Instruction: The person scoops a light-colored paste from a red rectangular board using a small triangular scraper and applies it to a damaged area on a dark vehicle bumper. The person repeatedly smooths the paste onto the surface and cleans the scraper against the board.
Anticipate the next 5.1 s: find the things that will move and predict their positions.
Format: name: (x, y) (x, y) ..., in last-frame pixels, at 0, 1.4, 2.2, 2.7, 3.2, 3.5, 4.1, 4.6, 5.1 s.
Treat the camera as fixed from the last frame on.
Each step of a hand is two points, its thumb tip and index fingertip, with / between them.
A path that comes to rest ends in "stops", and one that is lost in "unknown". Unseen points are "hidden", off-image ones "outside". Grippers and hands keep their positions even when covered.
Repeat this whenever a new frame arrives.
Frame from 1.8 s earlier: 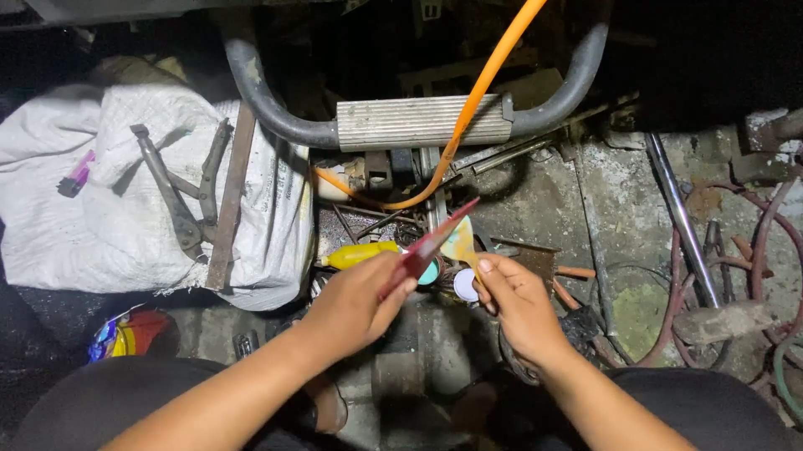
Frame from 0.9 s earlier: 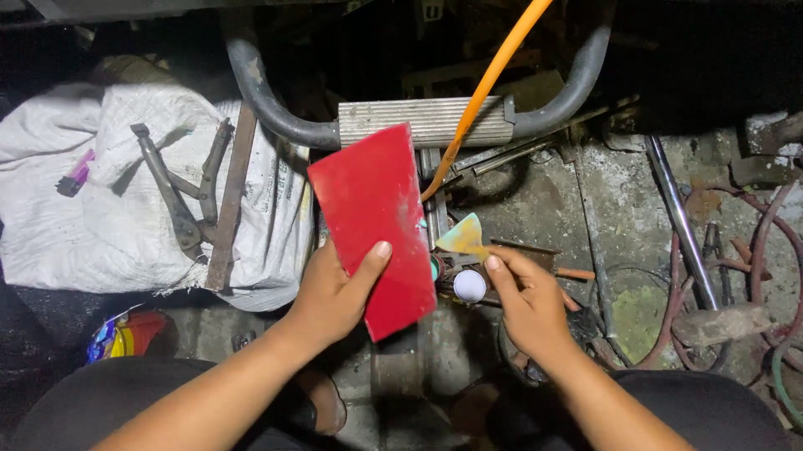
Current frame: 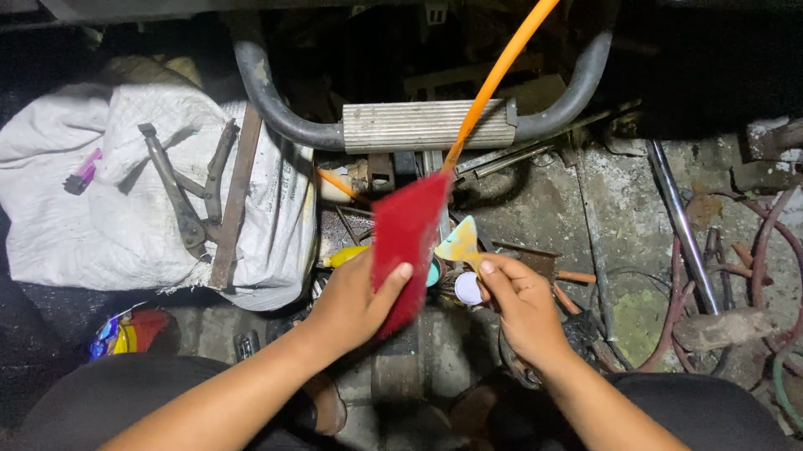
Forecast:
red rectangular board: (405, 251) (424, 246) (395, 252) (385, 237) (414, 244) (420, 246) (399, 269) (394, 242) (416, 254)
small yellow triangular scraper: (463, 247) (457, 254) (451, 239) (462, 246) (458, 249) (461, 246) (445, 251) (450, 254) (451, 262)
left hand: (409, 272)/(404, 262) (411, 285)/(404, 280) (394, 248)/(399, 242) (394, 242)/(389, 242) (410, 280)/(408, 265) (412, 283)/(404, 280) (392, 253)/(398, 238) (401, 263)/(408, 267) (414, 287)/(417, 268)
right hand: (486, 265)/(471, 257) (477, 270)/(460, 268) (480, 266)/(472, 237) (489, 262)/(471, 259) (482, 263)/(470, 260) (485, 260)/(469, 261) (475, 276)/(467, 247) (473, 270)/(458, 279) (472, 278)/(455, 281)

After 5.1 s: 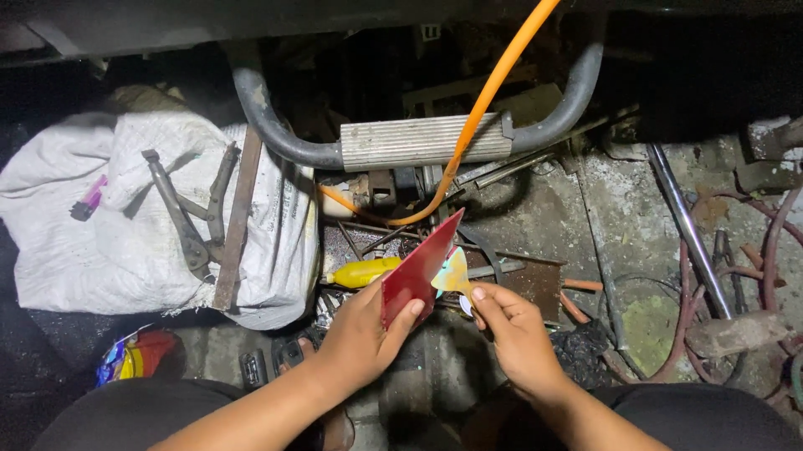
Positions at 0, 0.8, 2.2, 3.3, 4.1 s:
red rectangular board: (419, 271) (397, 277) (431, 273) (351, 195) (280, 3)
small yellow triangular scraper: (455, 277) (470, 258) (463, 264) (464, 219) outside
left hand: (418, 305)/(420, 285) (396, 273)/(400, 268) (420, 309)/(424, 285) (339, 183)/(343, 167) outside
right hand: (477, 293)/(460, 296) (498, 280)/(487, 266) (484, 280)/(468, 282) (486, 244)/(464, 245) outside

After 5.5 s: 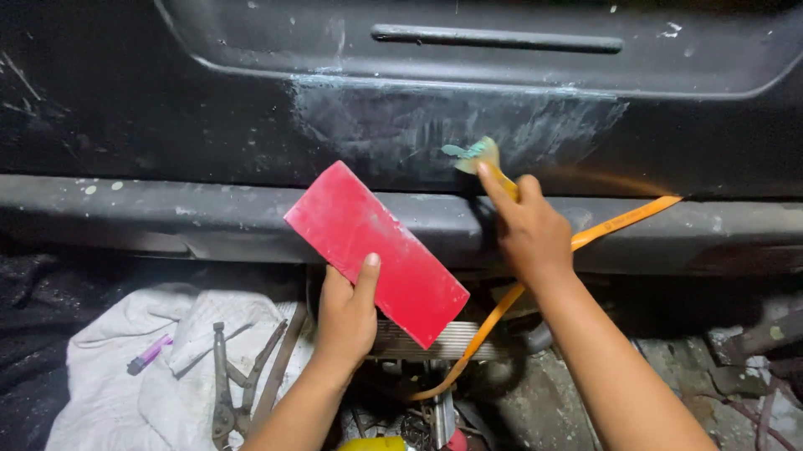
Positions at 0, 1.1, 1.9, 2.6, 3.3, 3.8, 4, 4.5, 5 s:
red rectangular board: (376, 253) (360, 246) (360, 244) (351, 244) (349, 248) (346, 264) (332, 270) (327, 280) (335, 276)
small yellow triangular scraper: (483, 159) (465, 151) (493, 160) (528, 175) (522, 173) (499, 169) (502, 184) (527, 171) (498, 164)
left hand: (373, 261)/(365, 239) (368, 264)/(369, 256) (369, 265)/(372, 260) (358, 262)/(358, 252) (360, 267)/(357, 258) (354, 287)/(358, 283) (343, 292)/(348, 288) (340, 303)/(342, 290) (346, 292)/(347, 285)
right hand: (508, 207)/(482, 172) (480, 170)/(487, 186) (516, 200)/(488, 166) (549, 216)/(525, 181) (540, 209)/(516, 178) (527, 202)/(498, 176) (521, 224)/(498, 193) (549, 208)/(524, 173) (529, 199)/(495, 168)

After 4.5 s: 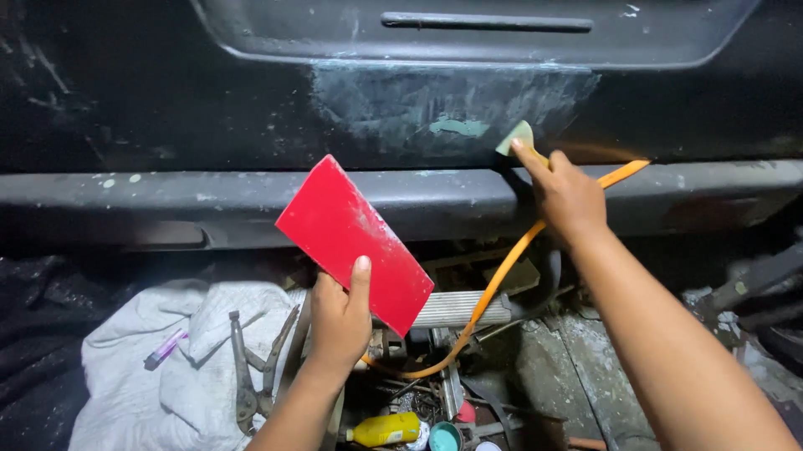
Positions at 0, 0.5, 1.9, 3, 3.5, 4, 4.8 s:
red rectangular board: (355, 244) (359, 243) (363, 242) (373, 237) (375, 233) (376, 240) (371, 240)
small yellow triangular scraper: (519, 142) (493, 138) (511, 137) (507, 135) (483, 133) (451, 137) (496, 135)
left hand: (371, 261)/(368, 255) (373, 255)/(370, 252) (372, 255)/(372, 256) (380, 248)/(378, 249) (382, 243)/(377, 239) (386, 250)/(379, 243) (380, 249)/(379, 249)
right hand: (541, 174)/(517, 144) (522, 168)/(491, 141) (534, 165)/(508, 142) (535, 163)/(504, 139) (514, 161)/(483, 141) (486, 160)/(455, 142) (529, 168)/(495, 142)

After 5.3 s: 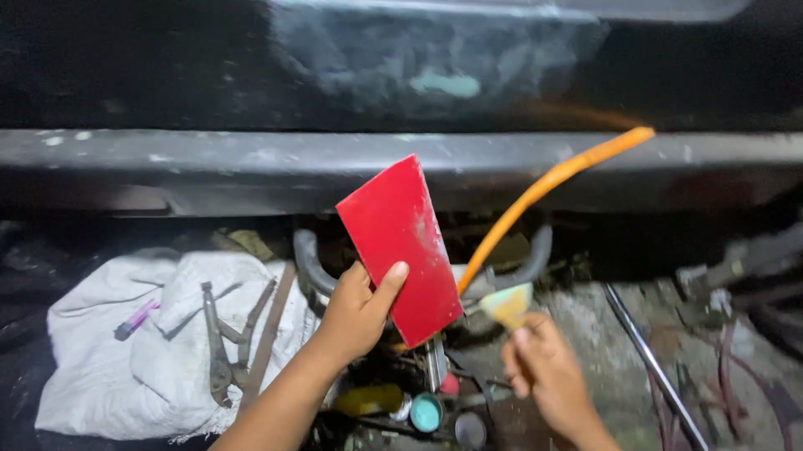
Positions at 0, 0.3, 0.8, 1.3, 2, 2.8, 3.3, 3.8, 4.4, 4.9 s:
red rectangular board: (403, 251) (449, 319) (496, 397) outside outside (459, 431) (432, 403) (426, 372) (446, 400) (445, 403)
small yellow triangular scraper: (511, 309) (500, 379) (517, 415) (514, 432) (533, 446) (532, 410) (509, 407) (485, 406) (490, 412) (493, 404)
left hand: (400, 266)/(410, 267) (451, 345)/(450, 355) (498, 431)/(490, 430) outside/(537, 443) outside outside (422, 395)/(431, 386) (437, 402)/(446, 396) (450, 425)/(452, 422) (449, 422)/(457, 415)
right hand: (519, 333)/(511, 330) (513, 399)/(508, 397) (527, 435)/(518, 432) outside/(518, 448) outside (547, 434)/(531, 424) (531, 429)/(517, 400) (499, 424)/(485, 419) (504, 430)/(486, 423) (507, 421)/(490, 423)

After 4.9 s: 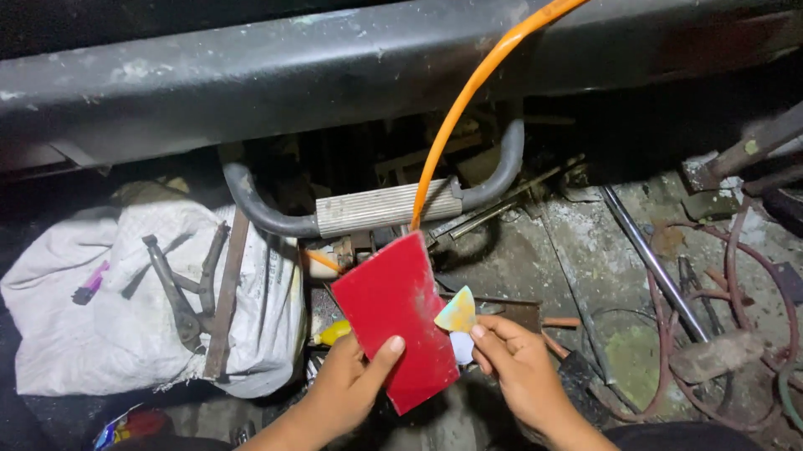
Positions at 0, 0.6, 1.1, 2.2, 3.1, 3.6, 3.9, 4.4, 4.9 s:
red rectangular board: (398, 322) (404, 335) (404, 341) (411, 329) (397, 321) (418, 351) (415, 342) (397, 335) (391, 315)
small yellow triangular scraper: (460, 314) (482, 302) (455, 321) (461, 328) (479, 317) (457, 331) (460, 335) (466, 312) (455, 326)
left hand: (400, 340)/(415, 331) (397, 338)/(409, 325) (386, 325)/(400, 310) (403, 357)/(409, 332) (394, 337)/(390, 352) (396, 339)/(414, 312) (392, 340)/(414, 311) (373, 324)/(398, 304) (395, 339)/(404, 322)
right hand: (475, 329)/(460, 333) (498, 317)/(480, 319) (477, 341)/(464, 312) (478, 340)/(463, 346) (494, 327)/(476, 334) (478, 347)/(469, 317) (485, 348)/(474, 318) (491, 328)/(477, 302) (472, 339)/(458, 341)

